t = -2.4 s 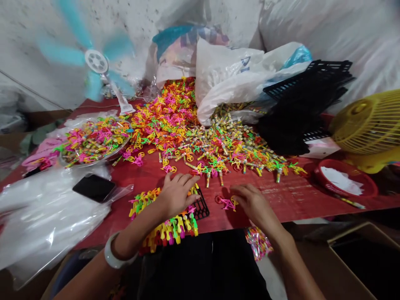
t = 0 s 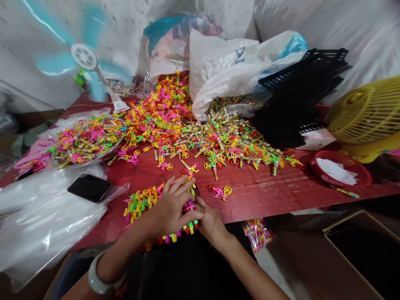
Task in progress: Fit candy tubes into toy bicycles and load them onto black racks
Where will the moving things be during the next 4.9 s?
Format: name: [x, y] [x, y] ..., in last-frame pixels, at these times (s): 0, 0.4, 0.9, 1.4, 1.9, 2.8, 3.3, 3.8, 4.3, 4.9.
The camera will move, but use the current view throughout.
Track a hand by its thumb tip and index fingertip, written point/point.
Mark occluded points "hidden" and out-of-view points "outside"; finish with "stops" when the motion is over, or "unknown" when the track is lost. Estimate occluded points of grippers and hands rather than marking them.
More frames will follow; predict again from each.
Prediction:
green toy bicycle with yellow wheel: [214, 161] [214, 161] [213, 173] [193, 183] [192, 183] [184, 184] hidden hidden hidden hidden
green toy bicycle with orange and yellow wheels: hidden hidden hidden [191, 168] [191, 168] [191, 168] [191, 168] [204, 195] [204, 203] [198, 207]
left hand: [196, 212]/[194, 205] [189, 208]/[188, 207] [185, 192]/[189, 180] [187, 184]/[189, 173] [185, 184]/[187, 174] [190, 190]/[189, 171] [185, 188]/[184, 183] [188, 191]/[198, 179] [191, 193]/[195, 196] [184, 192]/[191, 188]
right hand: [198, 216]/[187, 213] [209, 184]/[206, 183] [201, 182]/[205, 182] [189, 187]/[187, 181] [188, 187]/[186, 182] [184, 187]/[176, 179] [198, 177]/[197, 176] [192, 199]/[195, 195] [191, 207]/[194, 205] [192, 208]/[190, 206]

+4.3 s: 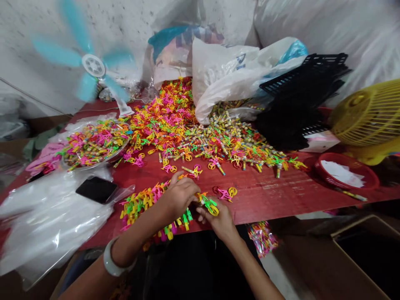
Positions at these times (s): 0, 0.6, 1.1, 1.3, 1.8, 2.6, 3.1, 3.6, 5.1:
pink toy bicycle with yellow and red wheels: [226, 193] [226, 193] [226, 193] [226, 193] [226, 193] [226, 193] [226, 193] [226, 193] [209, 189]
green toy bicycle with orange and yellow wheels: [209, 204] [203, 208] [197, 208] [195, 210] [194, 213] [189, 216] [189, 216] [189, 216] hidden
pink toy bicycle with candy tube: [215, 163] [215, 163] [215, 163] [215, 163] [215, 163] [215, 163] [203, 183] [196, 181] hidden
left hand: [195, 194]/[200, 197] [189, 193]/[196, 189] [183, 195]/[191, 191] [183, 195]/[191, 192] [189, 198]/[193, 192] [191, 204]/[194, 190] [187, 180]/[193, 172] [185, 176]/[189, 170] [207, 190]/[202, 194]
right hand: [196, 208]/[198, 206] [196, 209]/[194, 207] [194, 205]/[190, 208] [192, 206]/[192, 211] [195, 209]/[188, 209] [221, 174]/[221, 173] [192, 192]/[193, 191] [189, 186]/[188, 184] [207, 194]/[207, 182]

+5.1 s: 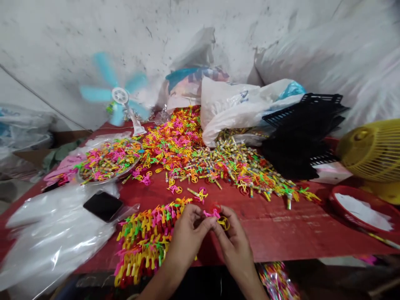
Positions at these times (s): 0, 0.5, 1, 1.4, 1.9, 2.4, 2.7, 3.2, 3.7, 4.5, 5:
pink toy bicycle with yellow and red wheels: [216, 217] [190, 201] [200, 202] [220, 220] [227, 227] [229, 218] [227, 216] [230, 220] [247, 260] [250, 282] [247, 275]
candy tube: hidden hidden hidden hidden hidden hidden hidden [263, 207] outside [255, 286] [251, 272]
left hand: [214, 217]/[208, 221] [193, 201]/[189, 208] [205, 202]/[202, 206] [222, 219]/[217, 224] [229, 227]/[226, 234] [232, 215]/[229, 223] [230, 214]/[227, 222] [232, 220]/[232, 223] [249, 253]/[251, 265] [256, 275]/[248, 279] [248, 268]/[243, 273]
right hand: [214, 221]/[213, 208] [249, 169]/[242, 165] [261, 173]/[260, 170] [241, 201]/[240, 202] [277, 174]/[270, 170] [260, 166]/[260, 167] [260, 168]/[260, 166] [260, 211]/[253, 205] [262, 287]/[254, 269] [256, 295]/[245, 273] [257, 284]/[243, 268]

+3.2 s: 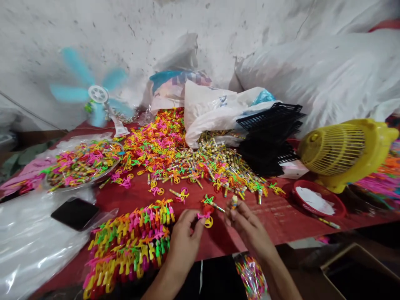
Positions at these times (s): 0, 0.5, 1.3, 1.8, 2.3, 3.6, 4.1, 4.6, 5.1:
pink toy bicycle with yellow and red wheels: [204, 218] [218, 256] [222, 276] [220, 269] [214, 266] [178, 239] [175, 241] hidden hidden
green toy bicycle with red wheel and candy tube: [209, 202] [209, 202] [209, 202] [209, 202] [209, 202] [209, 202] [209, 202] [209, 202] [196, 215]
candy tube: [234, 204] [229, 294] [227, 278] [223, 266] [218, 266] hidden hidden hidden hidden
left hand: [205, 218]/[206, 221] [218, 248]/[222, 259] [226, 268]/[220, 272] [220, 262]/[216, 268] [215, 258]/[211, 266] [164, 217]/[170, 212] [167, 221]/[175, 213] [175, 224]/[179, 217] [186, 223]/[185, 205]
right hand: [231, 207]/[226, 203] [231, 278]/[223, 263] [227, 286]/[219, 268] [228, 276]/[217, 263] [221, 277]/[211, 259] [177, 237]/[170, 238] [179, 235]/[172, 240] [194, 222]/[188, 221] [199, 226]/[202, 224]

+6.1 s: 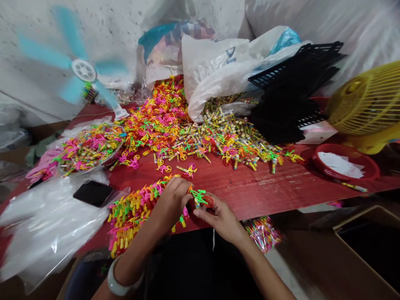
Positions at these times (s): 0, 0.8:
green toy bicycle with red wheel and candy tube: [200, 198] [194, 209]
left hand: [189, 192]/[193, 192] [190, 200]/[193, 191]

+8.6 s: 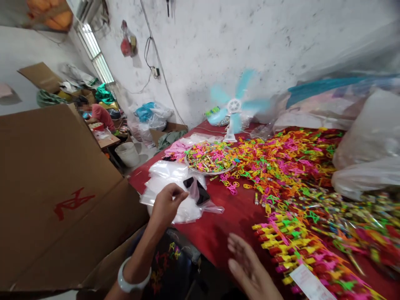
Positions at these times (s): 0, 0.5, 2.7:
clear plastic bag: [191, 198] [187, 233] [216, 242]
left hand: [185, 193]/[183, 198] [198, 285]/[205, 280] [219, 247]/[224, 242]
right hand: [230, 247]/[229, 227] [205, 252]/[210, 248] [271, 237]/[267, 234]

